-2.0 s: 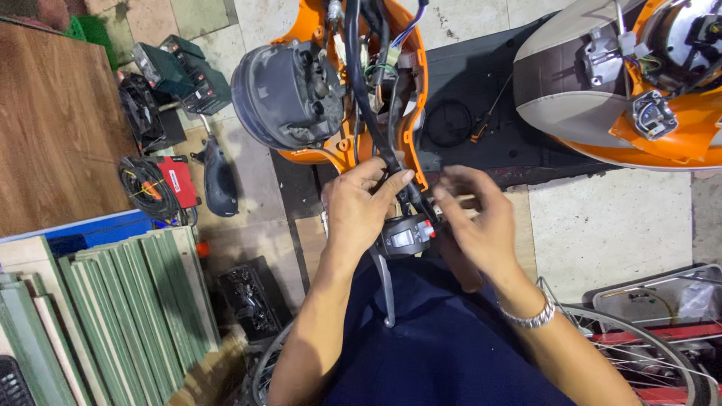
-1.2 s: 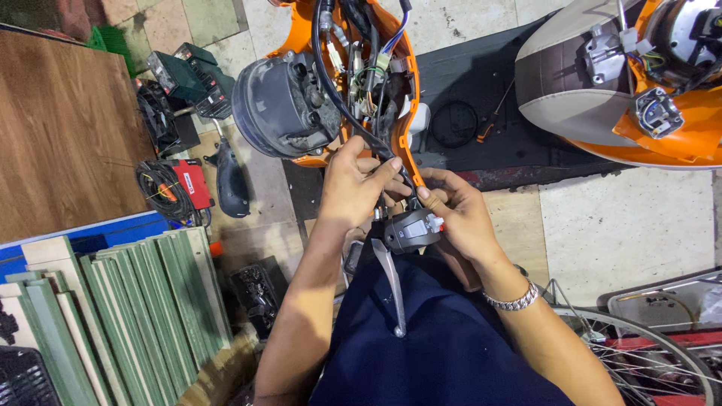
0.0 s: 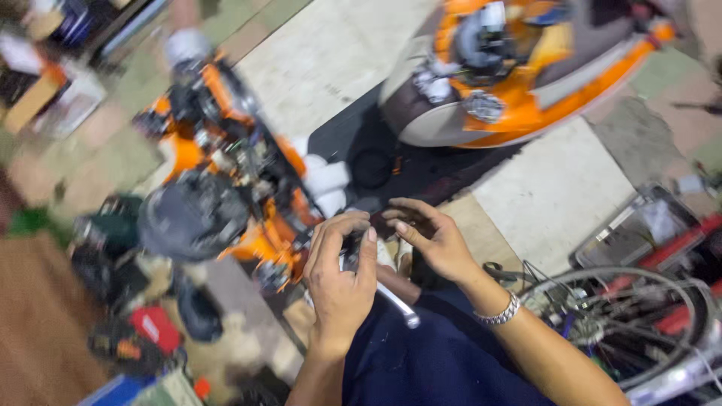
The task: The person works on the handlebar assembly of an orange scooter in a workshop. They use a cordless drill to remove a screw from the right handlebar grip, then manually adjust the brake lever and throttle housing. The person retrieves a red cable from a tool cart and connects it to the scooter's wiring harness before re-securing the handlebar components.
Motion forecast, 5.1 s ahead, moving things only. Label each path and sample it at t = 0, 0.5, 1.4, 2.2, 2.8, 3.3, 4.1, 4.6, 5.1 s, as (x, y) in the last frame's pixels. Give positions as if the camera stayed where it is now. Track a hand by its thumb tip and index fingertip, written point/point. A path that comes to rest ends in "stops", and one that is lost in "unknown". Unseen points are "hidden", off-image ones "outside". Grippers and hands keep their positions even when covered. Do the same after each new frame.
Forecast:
black and red cordless drill: hidden outside hidden (375, 386) (323, 390) (329, 401) (298, 387) (294, 381) (284, 380)
black handlebar switch housing with cable: (381, 223) (386, 209) hidden (361, 217) (359, 234) stops
silver brake lever with black mount: (391, 298) (420, 220) (428, 256) (402, 260) (393, 283) (391, 287) (390, 282) (393, 277) (390, 284)
left hand: (370, 228)/(362, 219) (566, 179)/(548, 164) (398, 241)/(394, 221) (343, 256)/(355, 195) (329, 248)/(352, 212) (324, 243)/(351, 215) (321, 242)/(350, 212) (326, 242)/(352, 208) (322, 245)/(340, 229)
right hand: (399, 226)/(393, 202) (635, 39)/outside unknown

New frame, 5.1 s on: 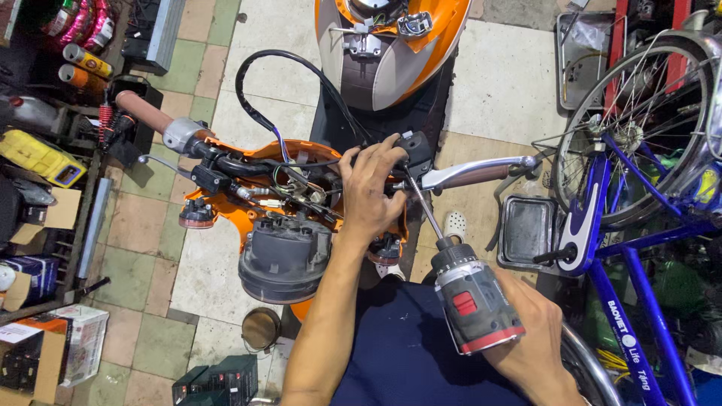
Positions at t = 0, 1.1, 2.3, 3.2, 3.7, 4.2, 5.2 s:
black and red cordless drill: (474, 302) (482, 298) (504, 320) (492, 294) (476, 303) (481, 316) (484, 322)
black handlebar switch housing with cable: (414, 150) (414, 149) (413, 147) (408, 123) (418, 123) (417, 120) (404, 130)
silver brake lever with black mount: (472, 167) (471, 164) (468, 162) (467, 126) (473, 139) (474, 133) (464, 129)
left hand: (399, 188)/(401, 150) (399, 189)/(402, 153) (402, 168)/(400, 155) (434, 122)/(388, 120) (441, 124)/(405, 119) (440, 121)/(412, 116) (429, 102)/(400, 113)
right hand: (470, 311)/(485, 266) (464, 311)/(478, 269) (485, 329)/(495, 294) (474, 294)/(478, 276) (482, 286)/(482, 258) (469, 293)/(471, 255) (473, 309)/(478, 269)

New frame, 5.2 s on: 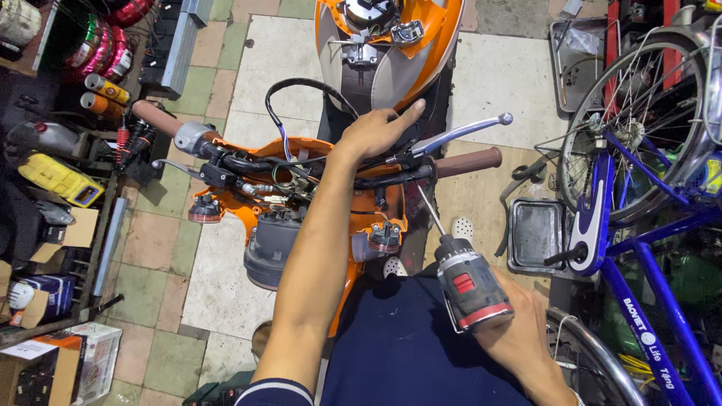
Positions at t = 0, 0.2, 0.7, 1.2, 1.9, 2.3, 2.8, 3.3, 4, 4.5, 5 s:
black and red cordless drill: (472, 286) (483, 283) (620, 106) outside outside outside stops
black handlebar switch housing with cable: (400, 135) (408, 132) (408, 132) (408, 132) (408, 132) (402, 172) (396, 158) (395, 161) stops
silver brake lever with black mount: (457, 133) (462, 129) (462, 129) (462, 129) (462, 129) (449, 170) (431, 136) (438, 159) (432, 147) stops
left hand: (423, 109)/(398, 122) (404, 103)/(381, 112) (465, 156)/(468, 160) (486, 21)/(490, 29) (448, 139)/(443, 145) (425, 191)/(410, 192) (410, 180)/(387, 183) (408, 196)/(387, 197) (401, 190)/(389, 189) (403, 182)/(392, 186) (396, 183)/(391, 192)
right hand: (471, 306)/(474, 266) (477, 312)/(483, 290) (570, 181)/(585, 162) (464, 9)/outside unknown

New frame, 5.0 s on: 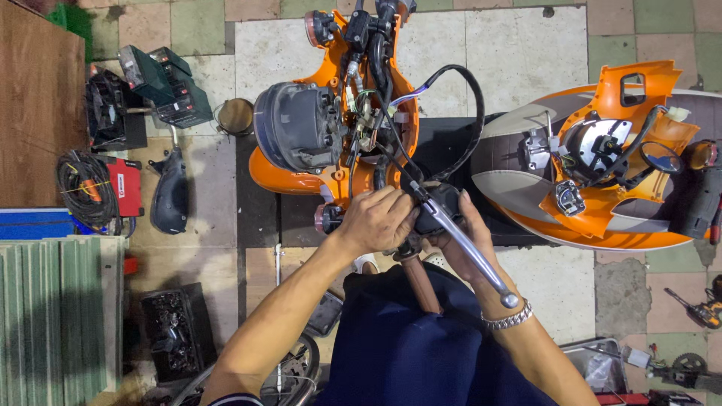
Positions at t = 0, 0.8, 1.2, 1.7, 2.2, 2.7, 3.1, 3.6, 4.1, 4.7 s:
black handlebar switch housing with cable: (438, 209) (432, 200) (426, 200) (422, 205) (432, 204) (430, 208) stops
silver brake lever with black mount: (467, 248) (427, 256) (412, 259) (418, 265) (446, 254) (445, 257) (446, 256) (454, 251) (457, 250) (461, 250)
left hand: (416, 209)/(404, 205) (416, 233)/(402, 208) (411, 233)/(398, 211) (406, 236)/(393, 210) (404, 230)/(397, 206) (395, 227)/(397, 209) (405, 221)/(399, 213) (404, 213)/(401, 204) (410, 213)/(402, 205) (416, 212)/(406, 207)
right hand: (469, 194)/(431, 194) (465, 176)/(423, 165) (450, 167)/(410, 162) (445, 179)/(407, 171) (426, 195)/(412, 166) (423, 200)/(409, 172) (426, 200)/(410, 170) (430, 192)/(412, 168) (436, 192)/(413, 172) (440, 191)/(415, 172)

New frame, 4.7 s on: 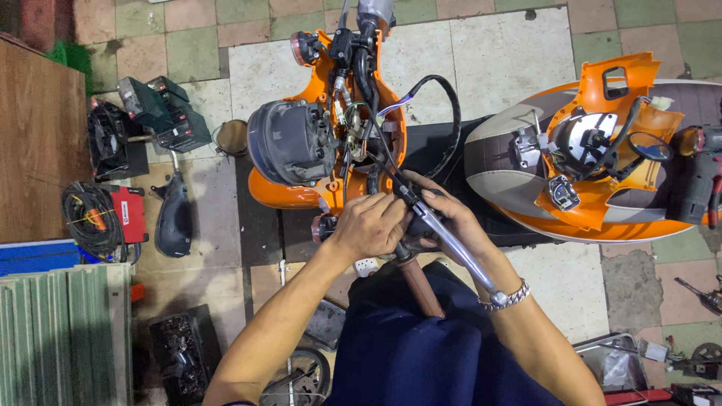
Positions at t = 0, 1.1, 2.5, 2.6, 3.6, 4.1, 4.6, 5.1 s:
black handlebar switch housing with cable: (423, 214) (425, 219) (422, 207) (421, 205) (417, 211) (442, 212) (441, 224) (441, 242)
silver brake lever with black mount: (456, 248) (456, 252) (444, 278) (444, 280) (446, 297) (447, 265) (377, 302) (382, 302)
left hand: (408, 215)/(398, 211) (407, 222)/(396, 217) (516, 106)/(507, 116) (480, 132)/(484, 133) (558, 189)/(569, 188) (475, 160)/(471, 142) (367, 245)/(364, 230) (371, 260)/(364, 249)
right hand: (429, 192)/(404, 177) (433, 197)/(404, 182) (424, 211)/(412, 203) (420, 224)/(414, 209) (422, 216)/(398, 196) (439, 211)/(426, 201) (440, 212)/(426, 209) (429, 245)/(423, 239)

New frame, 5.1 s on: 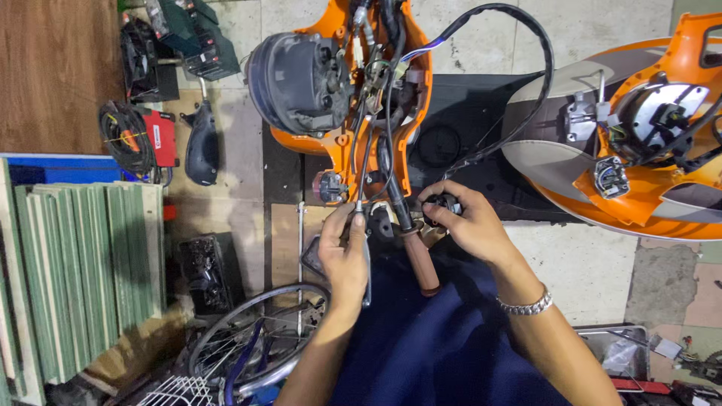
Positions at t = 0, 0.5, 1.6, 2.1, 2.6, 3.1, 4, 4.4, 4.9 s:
black handlebar switch housing with cable: (441, 208) (443, 217) (466, 217) (445, 217) (441, 218) (439, 215) (435, 218) (433, 218) (428, 222)
silver brake lever with black mount: (364, 262) (363, 250) (375, 235) (375, 233) (377, 218) (384, 240) (381, 244) (383, 244) (373, 244)
left hand: (359, 217)/(355, 203) (345, 215)/(361, 214) (369, 192)/(382, 200) (371, 189)/(383, 196) (377, 188)/(385, 197) (378, 219)/(387, 199) (378, 212)/(388, 203) (381, 209)/(388, 207) (375, 202)/(380, 200)
right hand: (426, 210)/(421, 202) (417, 228)/(415, 217) (439, 215)/(443, 198) (417, 223)/(424, 200) (411, 225)/(420, 200) (407, 224)/(418, 195) (398, 229)/(416, 192) (398, 231)/(416, 195) (389, 233)/(410, 199)

